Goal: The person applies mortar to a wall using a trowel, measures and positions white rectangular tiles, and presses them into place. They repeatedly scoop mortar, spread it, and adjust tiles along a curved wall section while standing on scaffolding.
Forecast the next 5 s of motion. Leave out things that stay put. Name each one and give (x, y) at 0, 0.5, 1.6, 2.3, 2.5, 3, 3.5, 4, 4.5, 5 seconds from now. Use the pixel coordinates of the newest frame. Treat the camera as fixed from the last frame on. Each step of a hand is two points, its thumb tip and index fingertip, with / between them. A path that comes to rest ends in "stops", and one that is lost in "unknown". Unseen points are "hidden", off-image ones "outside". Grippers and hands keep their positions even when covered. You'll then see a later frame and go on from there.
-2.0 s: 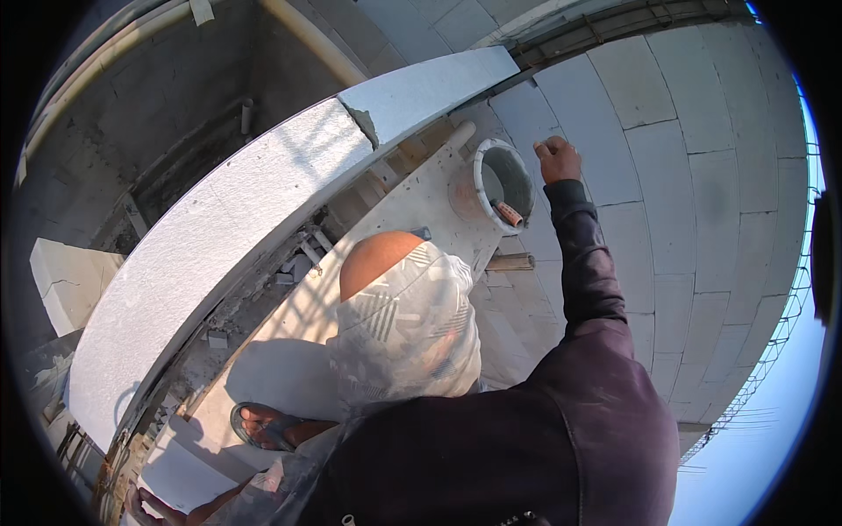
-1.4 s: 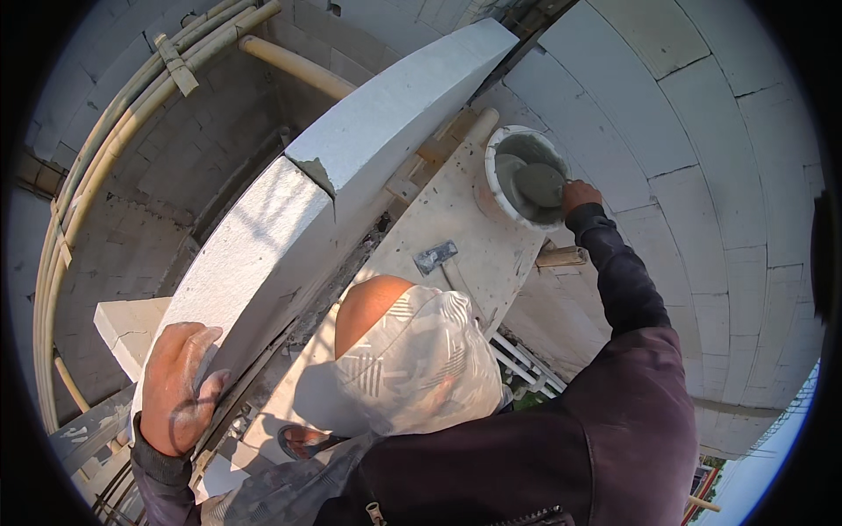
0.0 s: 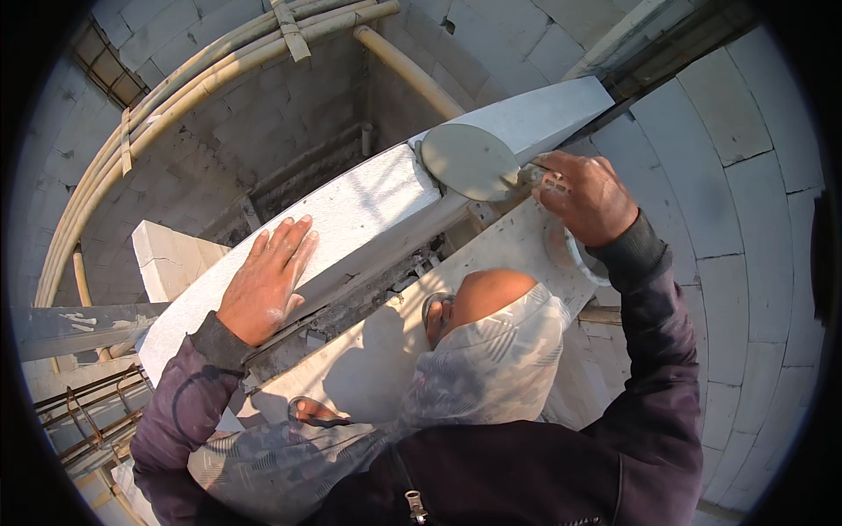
round-bladed mortar trowel: (479, 164) (515, 149) (459, 159) (606, 242) (584, 257) (584, 257) (584, 257) hidden hidden hidden
right hand: (543, 190)/(539, 165) (571, 192)/(570, 173) (526, 197)/(524, 175) (613, 237)/(616, 233) (605, 239)/(610, 239) (691, 322)/(681, 328) (712, 372)/(699, 374) (577, 93)/(580, 110) (99, 290)/(121, 318) (96, 393)/(97, 384)

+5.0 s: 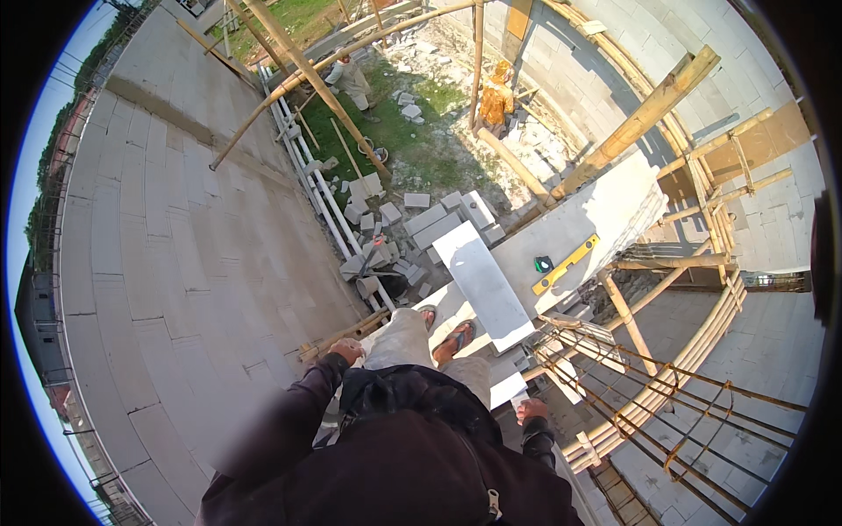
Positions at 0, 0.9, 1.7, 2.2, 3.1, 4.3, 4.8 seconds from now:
green and black tape measure: (543, 264) (543, 264) (543, 264) (543, 264) (539, 264) (499, 329) (481, 354)
left hand: (362, 349)/(359, 348) (328, 382)/(333, 382) (390, 357)/(394, 348) (394, 386)/(394, 376) (483, 309)/(485, 303) (512, 304)/(508, 295) (459, 179)/(451, 193)
right hand: (519, 403)/(516, 405) (328, 339)/(331, 327) (502, 378)/(501, 375) (477, 377)/(478, 378) (534, 265)/(549, 260) (503, 329)/(509, 324) (488, 353)/(485, 351)

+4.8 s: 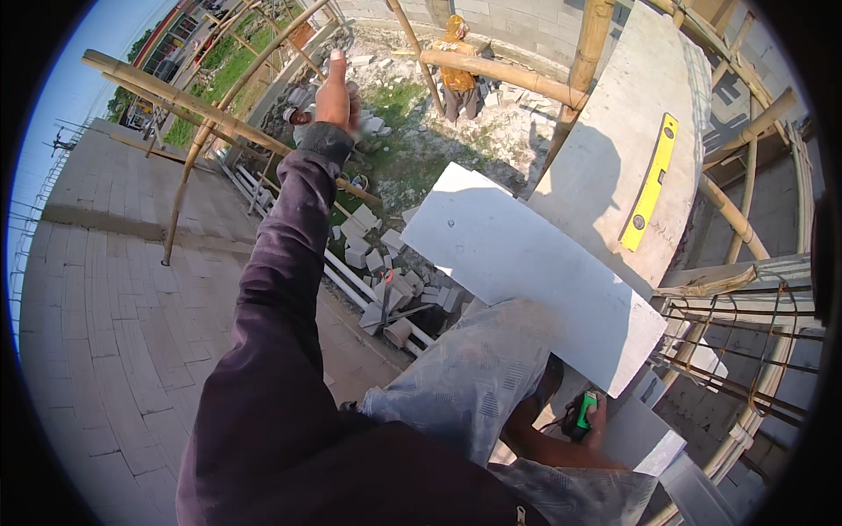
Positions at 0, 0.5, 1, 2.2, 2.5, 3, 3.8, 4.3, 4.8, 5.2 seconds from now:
green and black tape measure: (584, 412) (593, 424) (611, 435) (615, 449) (619, 447) (634, 439) (654, 380) (485, 423) (546, 385) (556, 369)
left hand: (344, 59)/(352, 102) (600, 414)/(601, 404) (672, 370)/(674, 357) (685, 363)/(684, 362) (685, 366)/(684, 364) (685, 362)/(684, 362) (654, 283)/(654, 278) (557, 272)/(558, 232) (444, 276)/(428, 268) (459, 271)/(458, 263)
right hand: (596, 401)/(587, 394) (582, 424)/(618, 405) (539, 359)/(540, 357) (535, 367)/(536, 360) (533, 368)/(535, 357) (534, 374)/(536, 366) (561, 410)/(559, 412) (608, 413)/(607, 411) (613, 413)/(611, 409) (623, 391)/(616, 388)

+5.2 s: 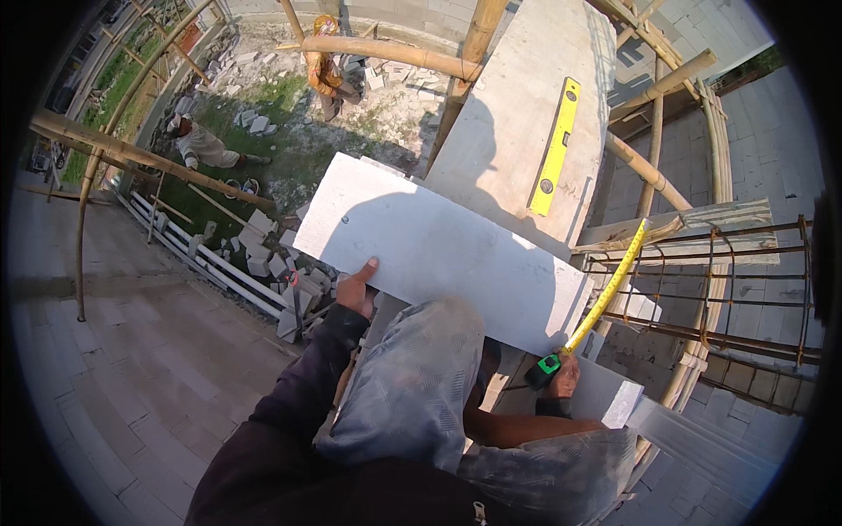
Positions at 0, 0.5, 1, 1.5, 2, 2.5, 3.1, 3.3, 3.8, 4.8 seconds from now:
green and black tape measure: (545, 370) (545, 357) (530, 391) (549, 383) (540, 198) (474, 192) stops
small metal hatchet hammer: hidden hidden hidden hidden hidden (408, 525) (408, 525) (408, 525) (408, 525) outside
left hand: (371, 259)/(368, 250) (364, 255)/(365, 259) (565, 252)/(565, 233) (579, 339)/(559, 325) (553, 186)/(547, 193) (473, 221)/(483, 185) (463, 215)/(496, 184) stops
right hand: (564, 352)/(555, 351) (566, 343)/(560, 340) (557, 379)/(557, 371) (576, 361)/(580, 347) (573, 339)/(578, 331) outside (521, 510)/outside (514, 518)/outside (403, 513)/(409, 517) outside

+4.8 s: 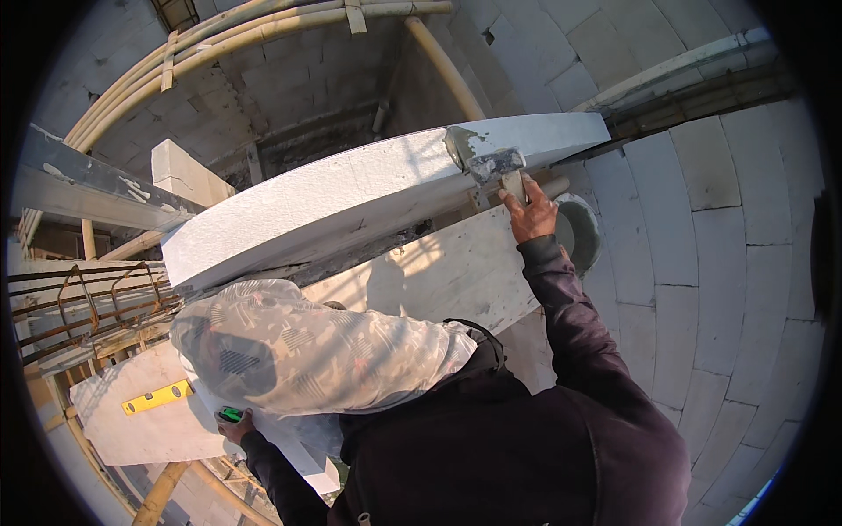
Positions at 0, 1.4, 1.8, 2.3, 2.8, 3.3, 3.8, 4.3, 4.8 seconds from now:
green and black tape measure: (230, 416) (233, 415) (230, 414) (235, 408) (238, 413) (215, 424) (187, 425) (198, 424) (208, 423)
small metal hatchet hammer: (501, 170) (497, 149) (537, 168) (506, 234) hidden hidden hidden hidden hidden
left hand: (248, 411)/(215, 410) (249, 412)/(216, 412) (247, 412)/(215, 411) (250, 408)/(216, 407) (257, 401)/(220, 409) (205, 405)/(211, 406) (264, 477)/(265, 470) (436, 471)/(430, 452) (466, 451)/(460, 432)
right hand: (503, 194)/(521, 175) (497, 167)/(509, 162) (523, 180)/(531, 183) (489, 244)/(500, 241) (429, 243)/(429, 233) (218, 377)/(186, 378) (194, 404)/(179, 419) (275, 509)/(275, 502) (370, 498)/(365, 488)

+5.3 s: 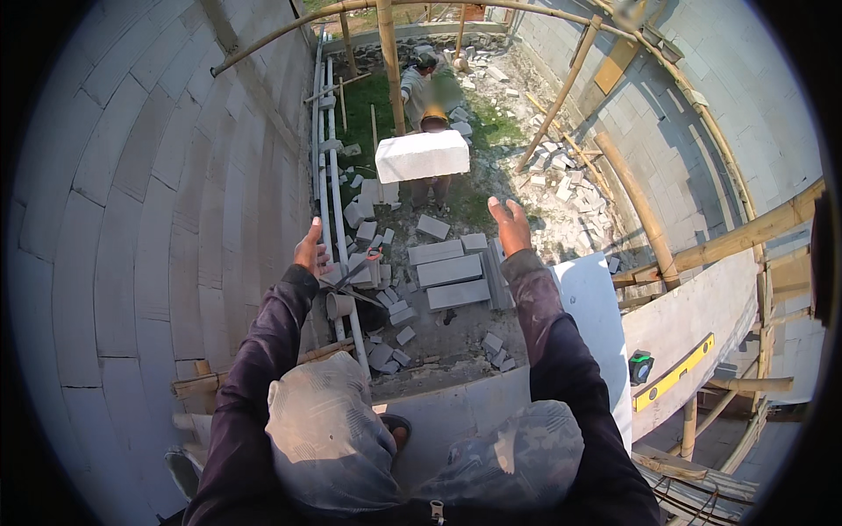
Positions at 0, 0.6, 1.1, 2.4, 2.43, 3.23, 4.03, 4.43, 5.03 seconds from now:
round-bladed mortar trowel: (203, 494) (203, 494) (203, 494) (203, 494) (203, 494) (203, 494) (212, 483) (187, 478) outside
short white concrete block: (422, 156) (464, 200) (615, 473) hidden hidden outside outside outside outside
left hand: (315, 214)/(317, 233) (188, 163)/(274, 175) (132, 483)/(242, 468) unknown
right hand: (497, 196)/(509, 199) (638, 110)/(598, 86) unknown

